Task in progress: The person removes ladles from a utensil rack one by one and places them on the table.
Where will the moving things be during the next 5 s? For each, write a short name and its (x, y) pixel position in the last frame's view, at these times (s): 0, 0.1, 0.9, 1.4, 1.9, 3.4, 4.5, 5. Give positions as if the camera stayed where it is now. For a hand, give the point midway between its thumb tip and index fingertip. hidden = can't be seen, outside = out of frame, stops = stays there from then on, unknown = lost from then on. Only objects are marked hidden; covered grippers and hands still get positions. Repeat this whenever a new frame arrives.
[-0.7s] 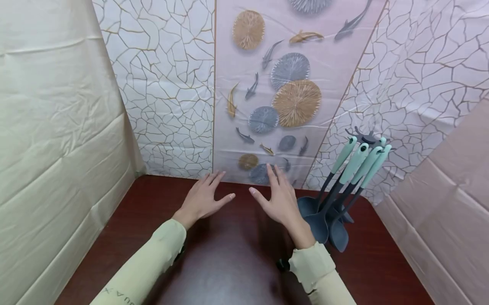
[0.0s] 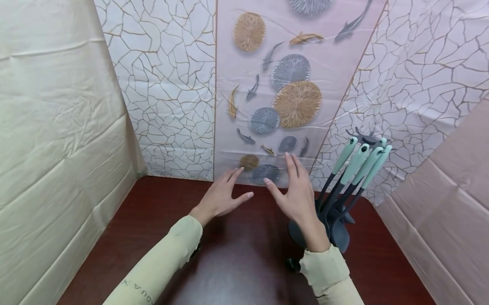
left hand: (253, 180) (255, 181) (282, 187) (295, 177) (310, 179) (339, 192) stops
right hand: (281, 166) (283, 165) (312, 164) (340, 173) (373, 176) (356, 182) (345, 188) (348, 187)

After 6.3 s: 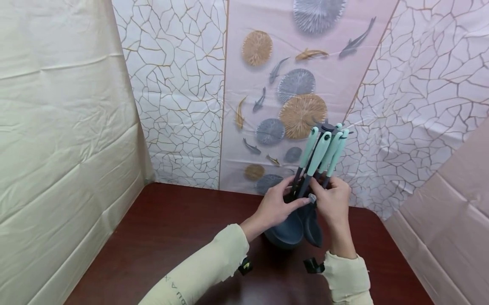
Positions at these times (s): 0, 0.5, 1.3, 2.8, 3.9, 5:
dark utensil rack with hanging utensils: (305, 185) (287, 183) (251, 181) (222, 184) (225, 186) (228, 188)
gray ladle with mint handle: (296, 177) (277, 176) (243, 176) (214, 184) (218, 186) (219, 188)
left hand: (309, 186) (291, 184) (256, 184) (228, 188) (230, 191) (234, 195)
right hand: (313, 177) (292, 173) (256, 172) (225, 177) (229, 182) (232, 184)

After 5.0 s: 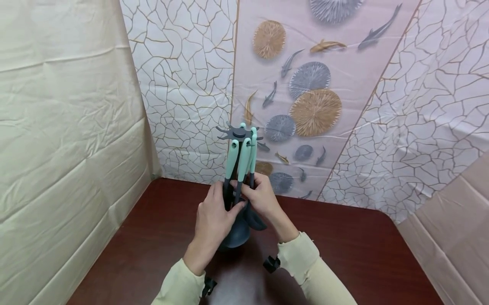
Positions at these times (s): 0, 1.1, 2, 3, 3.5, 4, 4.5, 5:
left hand: (242, 195) (242, 180) (230, 171) (222, 168) (227, 168) (232, 167) (241, 167) (241, 170)
right hand: (239, 184) (254, 169) (281, 175) (296, 193) (284, 200) (272, 201) (253, 203) (238, 196)

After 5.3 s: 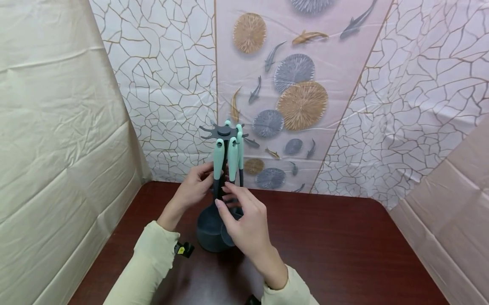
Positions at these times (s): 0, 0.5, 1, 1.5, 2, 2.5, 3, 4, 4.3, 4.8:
gray ladle with mint handle: (216, 189) (216, 185) (213, 188) (215, 192) (218, 193) (219, 198) (220, 198) (220, 197) (220, 197) (221, 204)
right hand: (225, 191) (222, 178) (221, 164) (223, 167) (222, 168) (223, 171) (223, 171) (222, 169) (220, 170) (223, 175)

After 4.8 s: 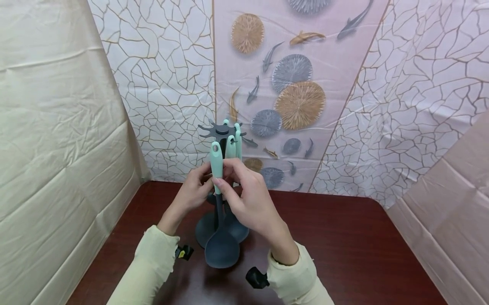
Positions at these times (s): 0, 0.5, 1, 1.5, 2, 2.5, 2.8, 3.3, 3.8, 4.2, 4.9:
gray ladle with mint handle: (219, 202) (230, 207) (241, 204) (254, 202) (274, 201) (288, 197) (298, 196) (311, 199) (326, 200) (336, 200) (353, 211)
right hand: (220, 174) (231, 181) (246, 177) (261, 174) (281, 172) (298, 167) (308, 166) (320, 169) (335, 169) (344, 170) (358, 179)

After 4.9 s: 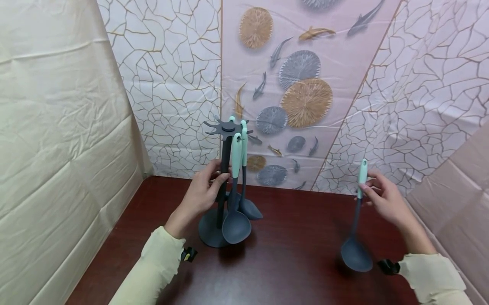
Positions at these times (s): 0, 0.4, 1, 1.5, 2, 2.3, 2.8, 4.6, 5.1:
gray ladle with mint handle: (358, 211) (364, 216) (374, 226) (375, 222) (381, 230) (383, 234) (385, 237) hidden hidden
right hand: (364, 179) (370, 183) (374, 194) (371, 191) (378, 198) (378, 203) (376, 206) unknown

